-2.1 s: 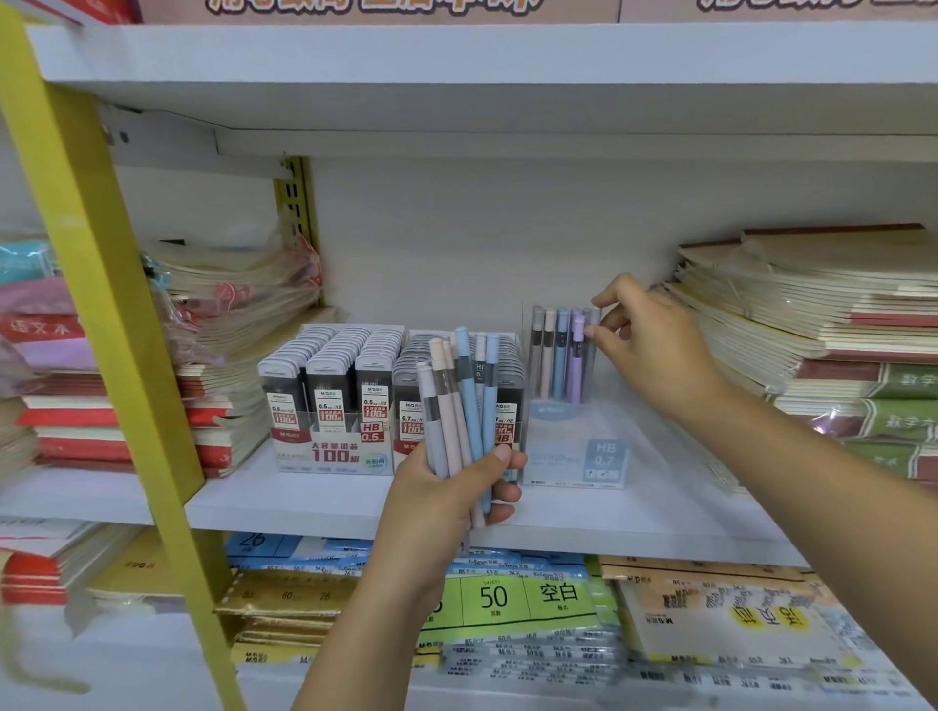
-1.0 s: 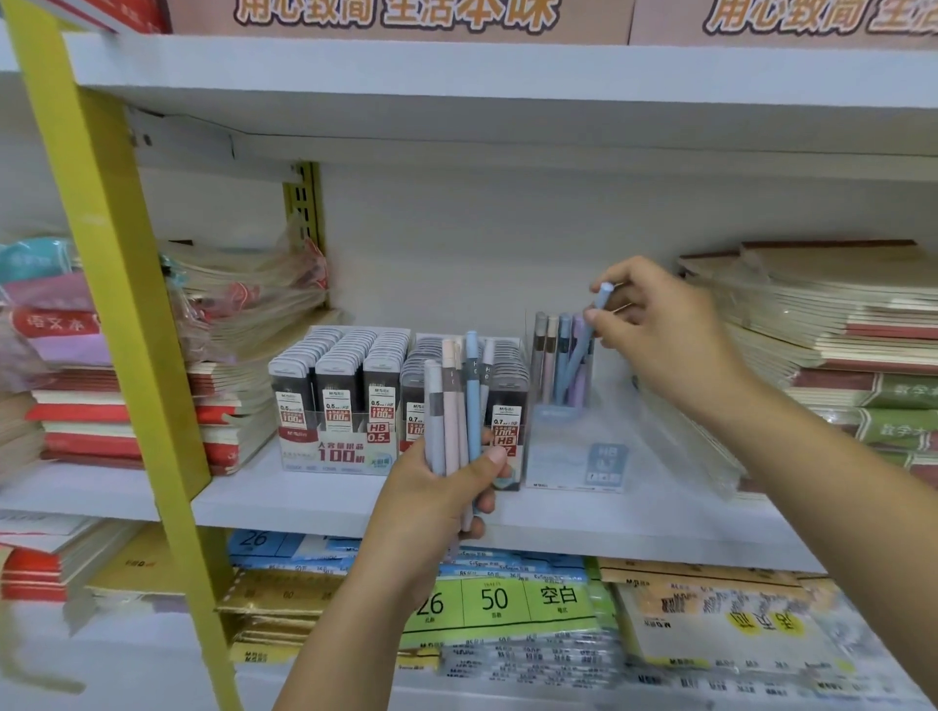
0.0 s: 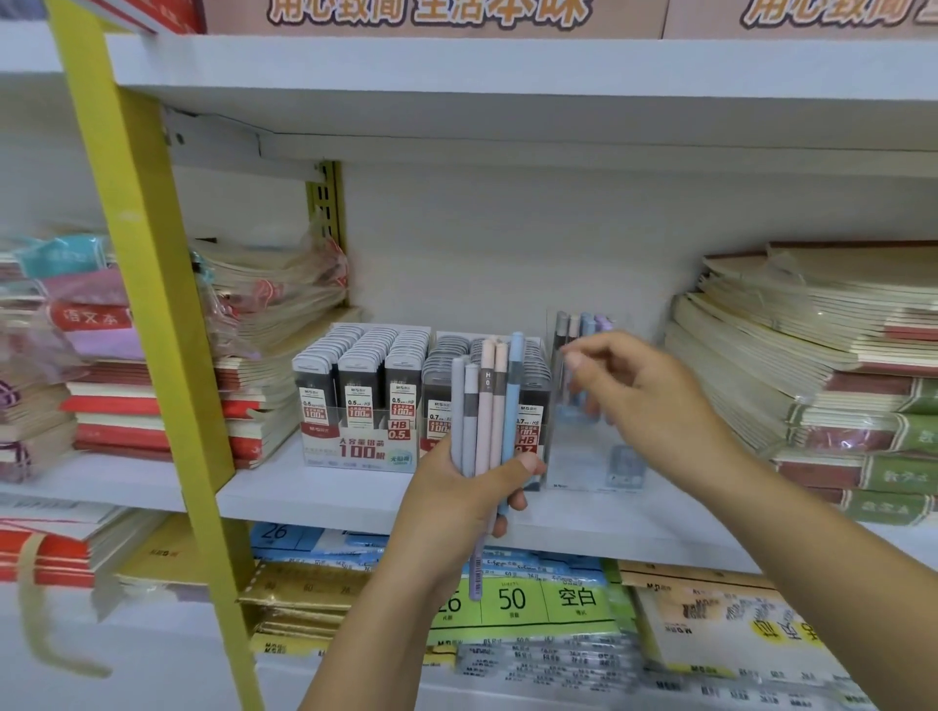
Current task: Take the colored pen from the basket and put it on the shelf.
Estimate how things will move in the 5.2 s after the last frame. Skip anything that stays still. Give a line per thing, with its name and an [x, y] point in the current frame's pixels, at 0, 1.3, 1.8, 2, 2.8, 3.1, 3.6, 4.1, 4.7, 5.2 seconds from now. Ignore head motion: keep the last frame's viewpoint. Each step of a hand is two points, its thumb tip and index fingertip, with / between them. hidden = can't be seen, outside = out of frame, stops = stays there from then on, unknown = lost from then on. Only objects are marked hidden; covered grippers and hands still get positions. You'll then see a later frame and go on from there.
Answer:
bunch of pastel pens: [485, 422] [479, 430] [476, 429] [480, 427] [492, 427] [487, 428] [494, 429] [478, 433] [471, 423] [462, 422]
blue pen: [511, 405] [598, 364] [583, 372] hidden hidden hidden hidden hidden hidden hidden
pale gray-blue pen: hidden [529, 416] [528, 416] [532, 412] [623, 358] [620, 366] hidden hidden hidden hidden
pale pink pen: hidden hidden hidden hidden hidden hidden [519, 419] [621, 331] [580, 367] [570, 370]
left hand: [533, 460]/[516, 445] [519, 446]/[513, 454] [517, 446]/[516, 451] [522, 444]/[522, 449] [535, 434]/[518, 463] [533, 440]/[512, 452] [542, 450]/[537, 461] [529, 444]/[510, 464] [504, 426]/[494, 465] [506, 430]/[495, 465]
right hand: [566, 357]/[555, 352] [599, 332]/[610, 312] [589, 344]/[589, 324] [558, 387]/[550, 331] [621, 329]/[623, 310] [610, 336]/[629, 316] [583, 347]/[575, 332] [648, 280]/[665, 257] [570, 341]/[596, 323] [584, 323]/[586, 315]

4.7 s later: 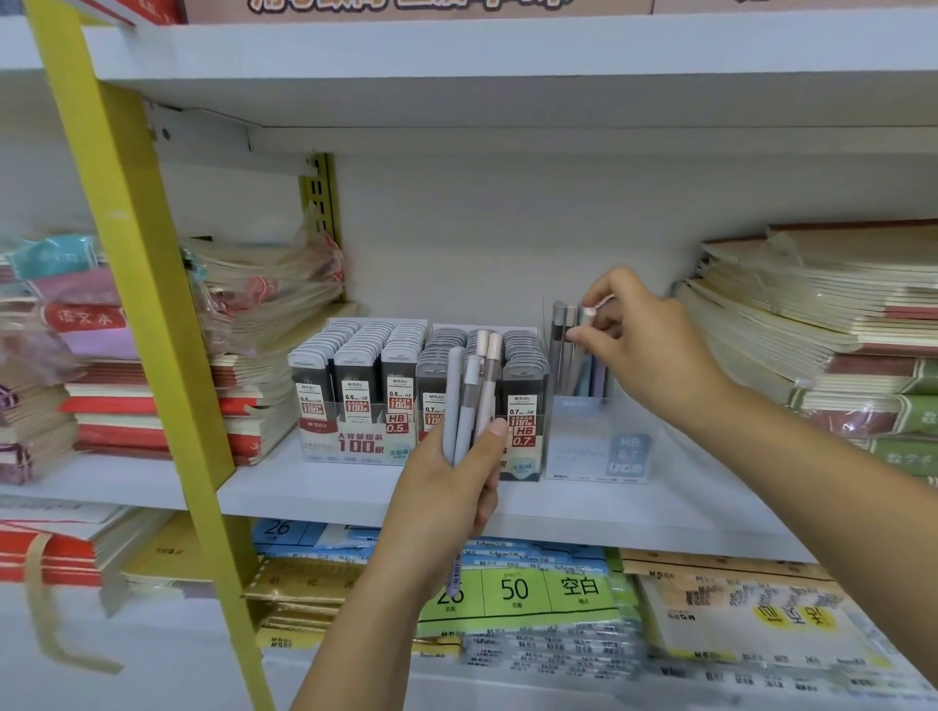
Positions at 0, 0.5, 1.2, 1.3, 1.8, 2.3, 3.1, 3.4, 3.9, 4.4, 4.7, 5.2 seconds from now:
bunch of pastel pens: [467, 415] [459, 414] [472, 414] [470, 413] [466, 416] [464, 418] [475, 423] [472, 422] [471, 424] [474, 432] stops
pale pink pen: [487, 396] [484, 395] [619, 305] [607, 316] [581, 359] [570, 357] hidden hidden hidden hidden hidden hidden
pale pink pen: hidden hidden [490, 396] [490, 397] [487, 397] [492, 398] [570, 351] [596, 339] [585, 355] hidden hidden hidden
pale pink pen: hidden hidden hidden hidden hidden hidden hidden hidden [487, 420] [504, 434] [559, 404] [581, 354]
purple pen: hidden hidden hidden hidden hidden hidden [477, 499] [473, 494] [471, 493] [485, 511] [499, 507] [491, 497]
left hand: [501, 417]/[492, 457] [502, 421]/[493, 456] [499, 419]/[505, 452] [502, 425]/[499, 455] [496, 422]/[498, 462] [502, 424]/[502, 470] [516, 431]/[519, 443] [501, 426]/[514, 435] [506, 428]/[511, 452] [520, 428]/[539, 432] [523, 434]/[545, 433] [516, 449]/[533, 428]
right hand: [567, 330]/[592, 311] [581, 312]/[583, 303] [652, 259]/[676, 223] [624, 279]/[631, 244] [584, 335]/[579, 316] [567, 327]/[571, 304] [607, 294]/[611, 267] [604, 306]/[601, 282] [578, 330]/[586, 303] [549, 363]/[536, 352] [595, 324]/[584, 314] [582, 314]/[591, 307]

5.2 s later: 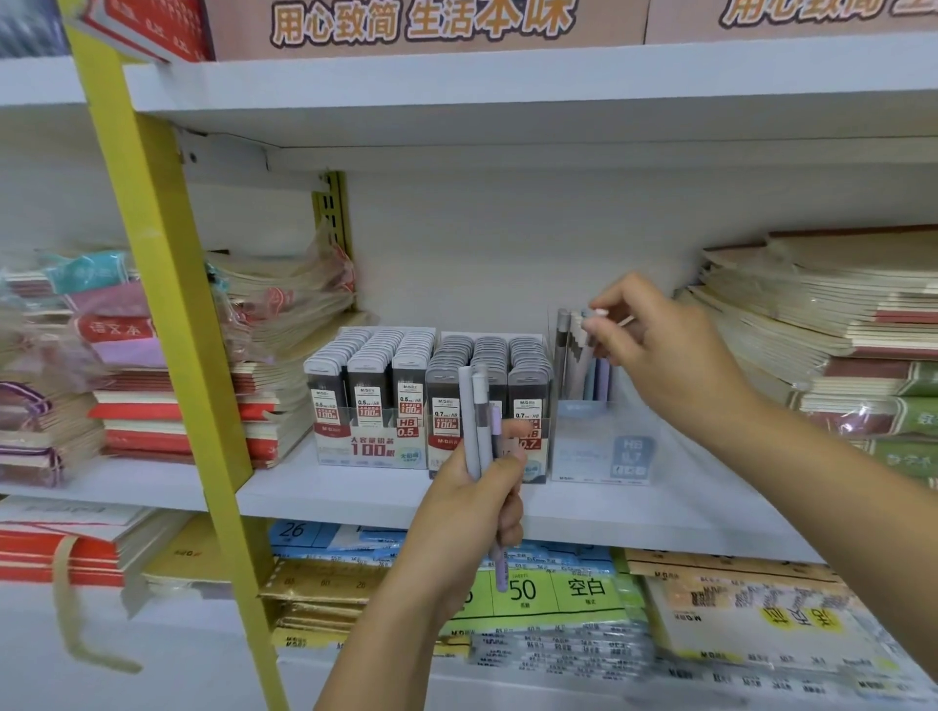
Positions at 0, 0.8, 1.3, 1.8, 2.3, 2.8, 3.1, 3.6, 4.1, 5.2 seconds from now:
bunch of pastel pens: [481, 437] [481, 443] [513, 437] [489, 439] [500, 441] [506, 439] [491, 417] [489, 413] [465, 413] hidden
purple pen: [498, 497] [506, 493] [606, 387] [624, 366] [619, 368] hidden hidden hidden hidden hidden
gray pen: hidden hidden hidden hidden [512, 426] [551, 414] [638, 328] [607, 324] [559, 352] hidden
pale gray-blue pen: hidden hidden hidden hidden hidden [515, 441] [508, 432] [496, 417] [472, 417] [517, 402]
pale gray-blue pen: hidden hidden hidden hidden hidden [500, 430] [491, 417] [483, 413] [461, 412] [502, 405]
left hand: [522, 451]/[538, 431] [518, 459]/[526, 454] [554, 447]/[576, 426] [518, 437]/[532, 436] [525, 447]/[534, 448] [555, 446]/[567, 439] [516, 411]/[523, 414] [505, 412]/[531, 402] [482, 410]/[493, 434] [523, 415]/[547, 423]
right hand: [584, 321]/[593, 314] [581, 338]/[590, 335] [638, 324]/[632, 322] [624, 339]/[625, 336] [620, 337]/[618, 324] [568, 371]/[554, 331] [673, 286]/[688, 254] [619, 283]/[640, 259] [547, 316]/[553, 305] [512, 383]/[504, 348]

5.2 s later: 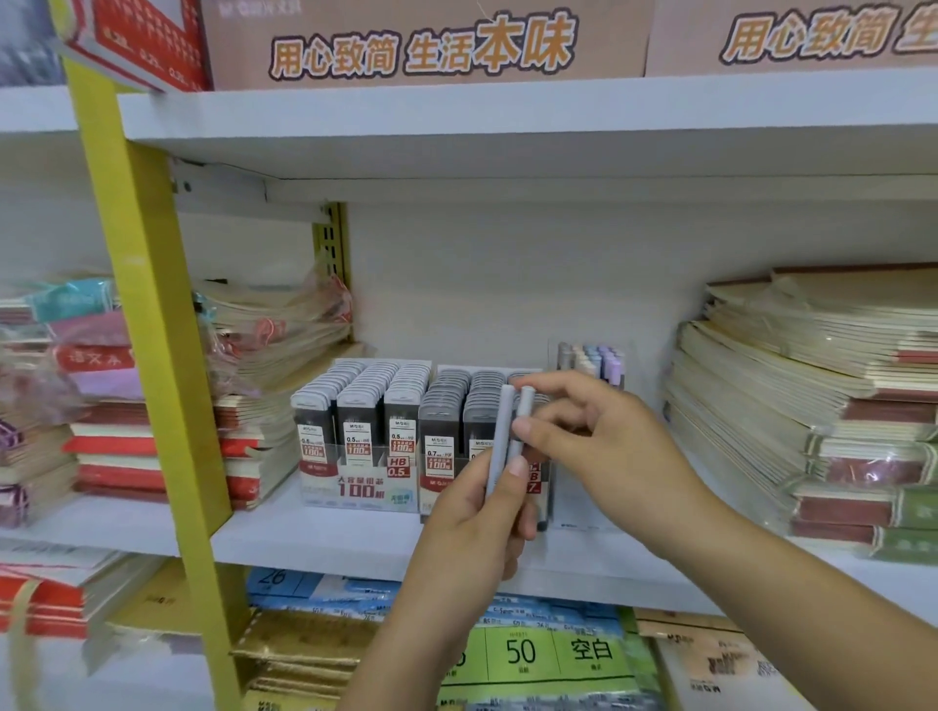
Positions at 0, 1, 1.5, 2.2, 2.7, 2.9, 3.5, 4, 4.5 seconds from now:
pale gray-blue pen: [514, 444] [637, 397] [625, 397] hidden hidden hidden hidden hidden hidden
pale gray-blue pen: [498, 447] [512, 447] [514, 445] [582, 460] [659, 393] [692, 352] [629, 428] [652, 366] [635, 396]
left hand: [521, 458]/[547, 468] [522, 466]/[548, 459] [518, 461]/[549, 459] [584, 488]/[622, 489] [581, 465]/[567, 392] [584, 446]/[563, 385] [591, 428]/[604, 406] [574, 466]/[560, 380] [561, 480]/[547, 404]
right hand: [510, 422]/[501, 385] [646, 365]/[637, 349] [638, 372]/[631, 325] [583, 425]/[571, 384] [652, 361]/[663, 343] [700, 316]/[727, 296] [617, 444]/[590, 408] [645, 357]/[654, 291] [632, 386]/[627, 344]

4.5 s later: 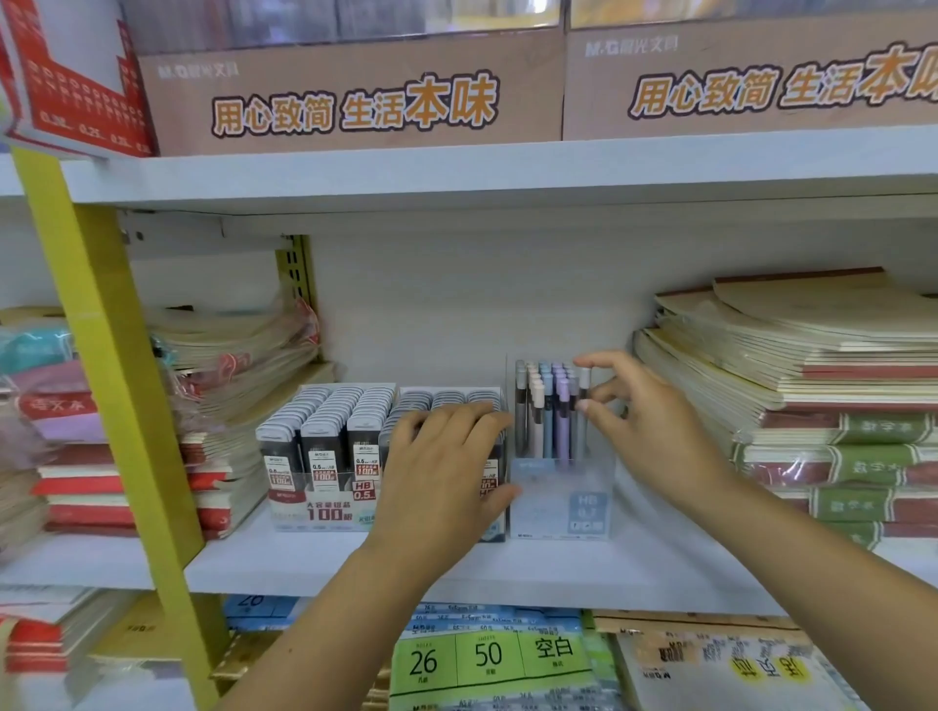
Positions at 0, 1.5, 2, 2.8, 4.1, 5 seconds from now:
pale gray-blue pen: [582, 412] hidden hidden hidden [578, 440] [578, 440]
bunch of purple, blue and gray pens: hidden outside outside outside [353, 648] [404, 644]
small bunch of blue and gray pens: hidden outside outside outside [497, 646] hidden
gray pen: hidden hidden hidden hidden [478, 630] [547, 645]
left hand: [517, 494]/[502, 422] outside outside outside [382, 589]/[387, 610] [462, 614]/[458, 632]
right hand: [579, 402]/[573, 363] outside outside outside [490, 692]/outside [527, 652]/[501, 611]

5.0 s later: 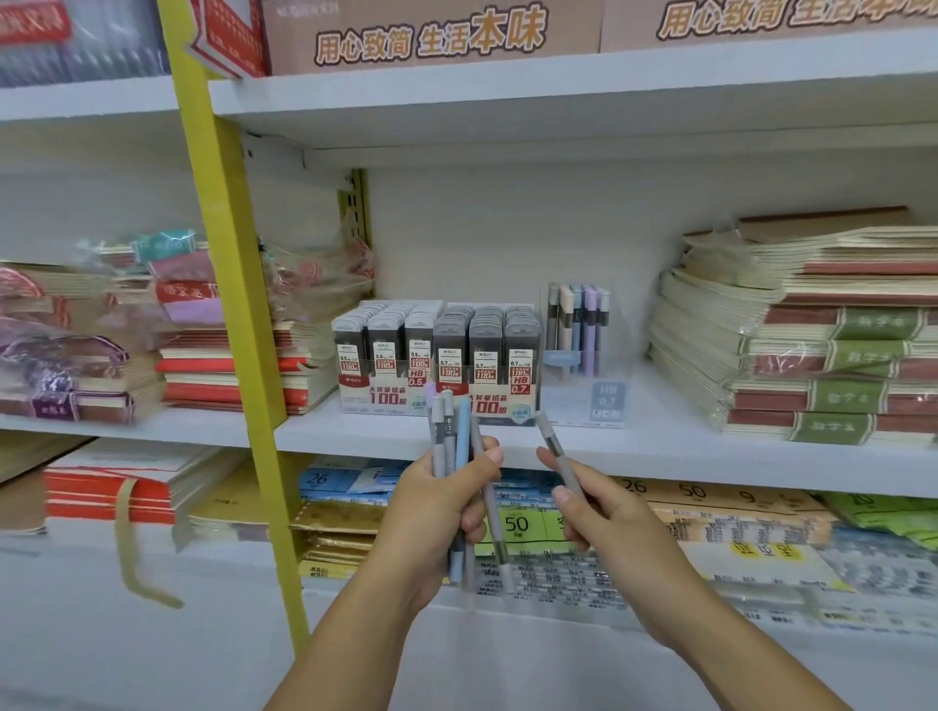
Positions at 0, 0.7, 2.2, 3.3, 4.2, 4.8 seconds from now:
bunch of purple, blue and gray pens: [453, 475] [447, 434] [428, 366] [476, 379] [492, 399] [497, 395]
gray pen: [569, 474] [607, 368] [544, 309] hidden hidden hidden
gray pen: [490, 507] [498, 456] [479, 356] [557, 293] hidden hidden
gray pen: hidden hidden hidden hidden [517, 408] [602, 267]
left hand: [500, 451]/[496, 467] [488, 400]/[490, 421] [458, 323]/[463, 328] [508, 349]/[499, 379] [535, 375]/[545, 377] [526, 372]/[518, 404]
right hand: [552, 481]/[532, 447] [609, 350]/[621, 304] [559, 275]/[549, 268] [555, 268]/[565, 244] [526, 346]/[516, 338] [622, 234]/[635, 207]

